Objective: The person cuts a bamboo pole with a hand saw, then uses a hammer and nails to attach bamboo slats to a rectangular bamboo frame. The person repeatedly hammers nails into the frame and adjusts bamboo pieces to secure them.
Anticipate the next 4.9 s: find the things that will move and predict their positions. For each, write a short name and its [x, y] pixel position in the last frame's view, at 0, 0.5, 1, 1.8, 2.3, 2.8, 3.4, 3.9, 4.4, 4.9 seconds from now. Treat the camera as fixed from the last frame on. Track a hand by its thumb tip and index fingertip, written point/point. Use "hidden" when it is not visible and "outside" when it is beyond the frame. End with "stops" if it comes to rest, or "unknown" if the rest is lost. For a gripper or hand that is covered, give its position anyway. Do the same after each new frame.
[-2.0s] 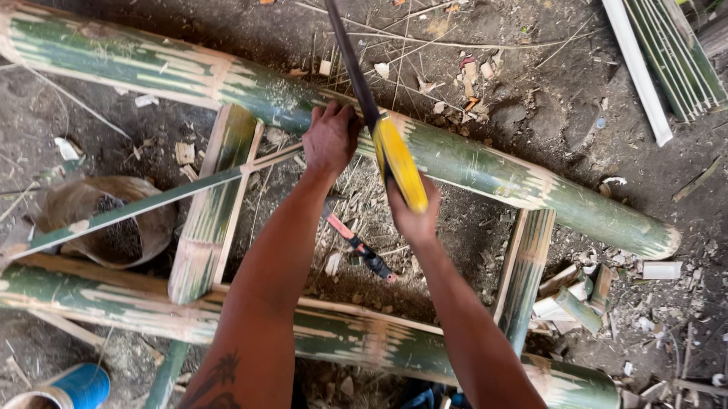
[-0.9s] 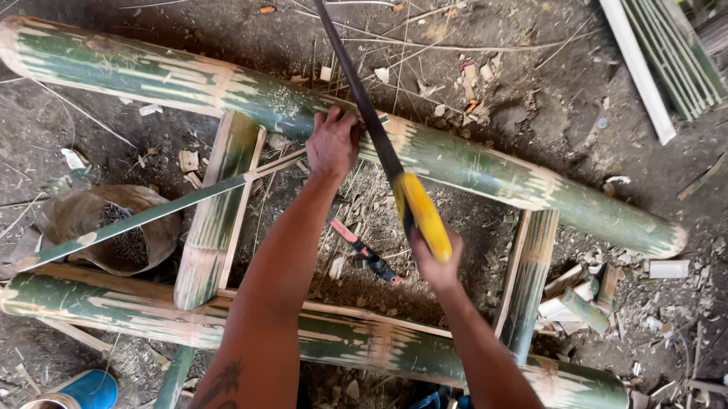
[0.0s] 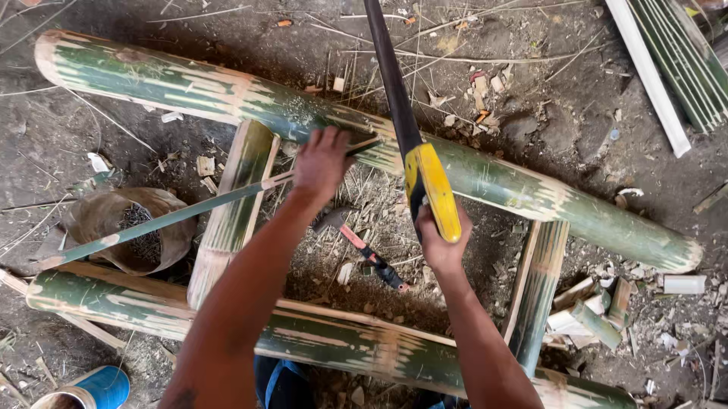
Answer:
hand saw with yellow handle: [406, 127] [382, 154] [394, 169] [364, 111] [374, 166] [364, 165] [380, 190] [373, 182] [406, 158] [364, 185]
thin green bamboo slat: [210, 204] [234, 210] [246, 215] [241, 222] [261, 203] [281, 183] [283, 180] [283, 181] [295, 176] [343, 134]
left hand: [360, 161]/[346, 135] [358, 133]/[331, 160] [358, 139]/[337, 164] [360, 140]/[337, 167] [305, 166]/[293, 193] [338, 134]/[339, 134] [336, 137]/[320, 167] [340, 140]/[322, 172] [305, 163]/[290, 162] [318, 141]/[311, 148]
right hand: [427, 212]/[429, 206] [405, 229]/[405, 223] [431, 248]/[430, 247] [396, 178]/[399, 174] [411, 247]/[412, 239] [400, 239]/[402, 235] [421, 266]/[420, 260] [416, 259]/[412, 251] [435, 250]/[439, 237] [402, 263]/[406, 260]

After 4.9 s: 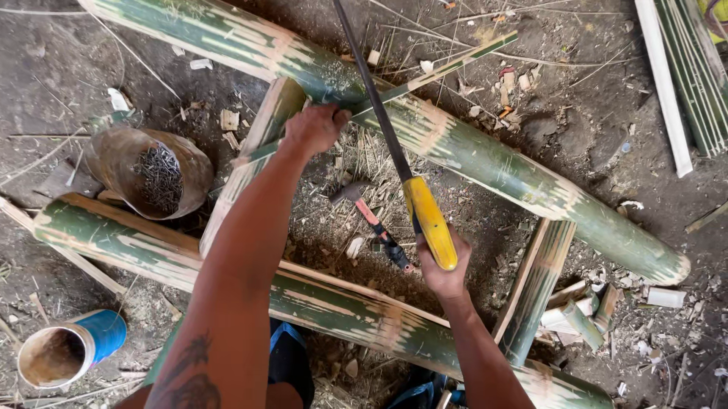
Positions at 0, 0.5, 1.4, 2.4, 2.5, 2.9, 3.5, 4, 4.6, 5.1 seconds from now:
hand saw with yellow handle: [396, 153] [398, 163] [391, 89] [389, 171] [391, 170] [392, 167] [487, 146] [426, 161] stops
thin green bamboo slat: [375, 102] [377, 93] [373, 97] [422, 72] [422, 67] [422, 66] [305, 43] [233, 136] [242, 139] [242, 141]
left hand: [352, 105]/[340, 113] [361, 104]/[328, 130] [358, 106]/[329, 123] [350, 96]/[335, 119] [347, 93]/[327, 124] [352, 95]/[330, 123] [365, 107]/[366, 100] [379, 114]/[380, 119] [400, 108]/[381, 98] [399, 101]/[380, 96]
right hand: [423, 235]/[427, 232] [427, 246]/[425, 242] [405, 165]/[410, 160] [417, 258]/[417, 248] [417, 245]/[415, 233] [416, 244]/[416, 232] [488, 245]/[487, 241] [441, 241]/[442, 238] [449, 256]/[449, 246] [453, 245]/[457, 227]

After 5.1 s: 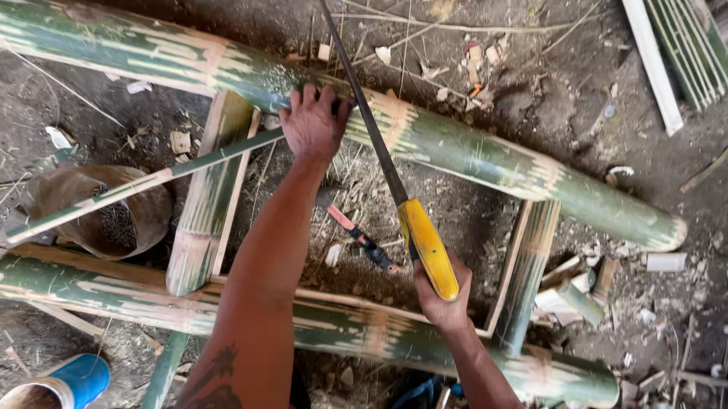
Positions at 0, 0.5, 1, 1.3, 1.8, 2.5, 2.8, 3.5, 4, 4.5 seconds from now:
hand saw with yellow handle: [388, 168] [388, 160] [436, 71] [471, 117] [416, 165] [67, 408] outside outside stops
thin green bamboo slat: [188, 168] [180, 165] [187, 164] [185, 170] [101, 274] [153, 340] [184, 330] [234, 333] [191, 335] [146, 405]
claw hammer with red and black handle: [353, 229] [353, 229] [353, 229] [353, 229] [353, 229] [353, 229] [353, 229] [353, 215] [328, 256] [223, 301]
left hand: [351, 101]/[331, 99] [347, 100]/[332, 96] [346, 101]/[329, 96] [313, 128]/[319, 98] [278, 281]/[315, 276] [307, 321]/[289, 303] [314, 334]/[309, 292] [289, 329]/[313, 312] [261, 308]/[268, 280] [98, 353]/[96, 344]
right hand: [419, 252]/[421, 234] [407, 236]/[405, 229] [439, 138]/[448, 122] [444, 203]/[456, 194] [398, 303]/[409, 294] outside outside [354, 246]/[361, 215] [312, 272]/[328, 265] [219, 323]/[222, 305]

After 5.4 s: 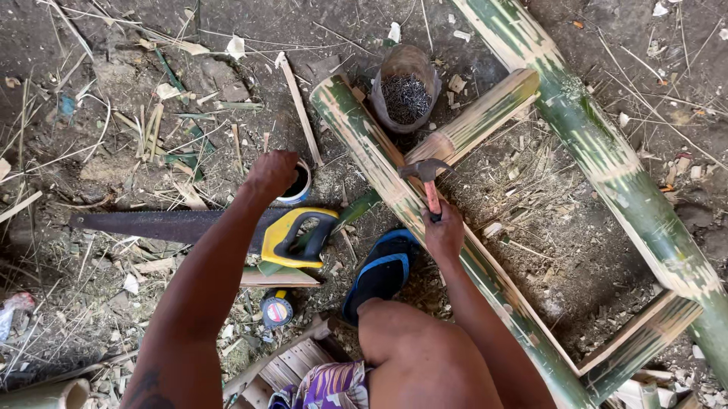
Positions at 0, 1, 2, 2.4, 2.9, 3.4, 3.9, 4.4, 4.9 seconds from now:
thin green bamboo slat: [423, 207] [414, 197] [400, 182] [398, 181] [410, 193] [412, 197] [412, 197] [421, 198] [417, 202]
claw hammer with red and black handle: [432, 199] [433, 199] [399, 163] [402, 158] [430, 202] [429, 193] [435, 192] [443, 193] [441, 194]
left hand: [291, 169]/[285, 167] [375, 140]/[373, 142] [374, 145]/[373, 139] [374, 142]/[374, 139] [371, 144]/[370, 136] [299, 184]/[297, 183] [291, 178]/[285, 176] [414, 176]/[414, 174] [414, 183]/[413, 179]
right hand: [422, 210]/[432, 204] [422, 211]/[429, 203] [407, 199]/[413, 160] [400, 191]/[410, 156] [429, 220]/[442, 207] [423, 211]/[439, 202] [426, 213]/[441, 204] stops

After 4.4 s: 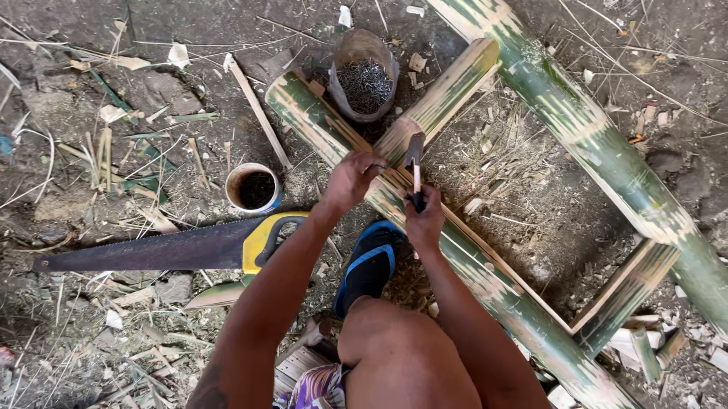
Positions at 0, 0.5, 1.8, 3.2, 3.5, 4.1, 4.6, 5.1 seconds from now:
thin green bamboo slat: [396, 186] [393, 191] [393, 189] [375, 176] stops
claw hammer with red and black handle: [416, 178] [414, 180] [423, 201] [416, 183] stops
left hand: [383, 167]/[383, 165] [385, 173]/[383, 169] [384, 173]/[385, 169] [260, 189]/[254, 184] [261, 190]/[258, 187] [260, 193]/[258, 194] [377, 168]/[377, 166] [379, 172]/[378, 168]
right hand: [407, 200]/[420, 190] [405, 199]/[417, 189] [421, 225]/[430, 220] [406, 206]/[420, 199] stops

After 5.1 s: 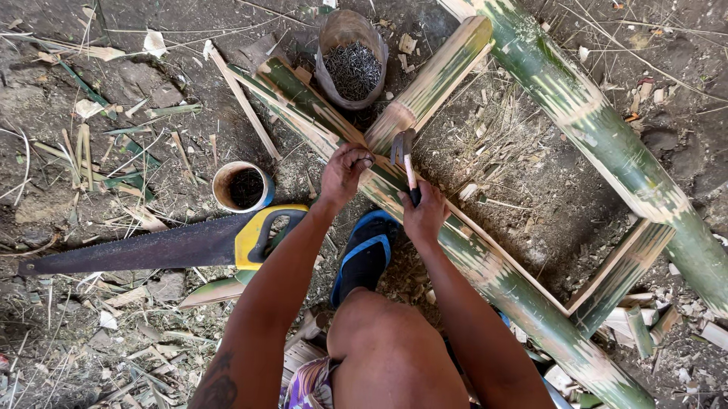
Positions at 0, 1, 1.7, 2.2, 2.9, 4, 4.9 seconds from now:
thin green bamboo slat: [366, 168] [366, 172] [368, 172] [370, 171] [329, 133] stops
claw hammer with red and black handle: [409, 174] [414, 193] [409, 198] [404, 183] [422, 181] stops
left hand: [370, 162]/[370, 158] [369, 167]/[372, 163] [369, 165]/[372, 160] [370, 162]/[373, 160] [303, 135]/[300, 131] [244, 186]/[243, 183] [376, 155]/[380, 156]
right hand: [400, 193]/[414, 188] [413, 211]/[418, 198] [405, 210]/[410, 201] [407, 209]/[415, 208] [412, 197]/[421, 199] stops

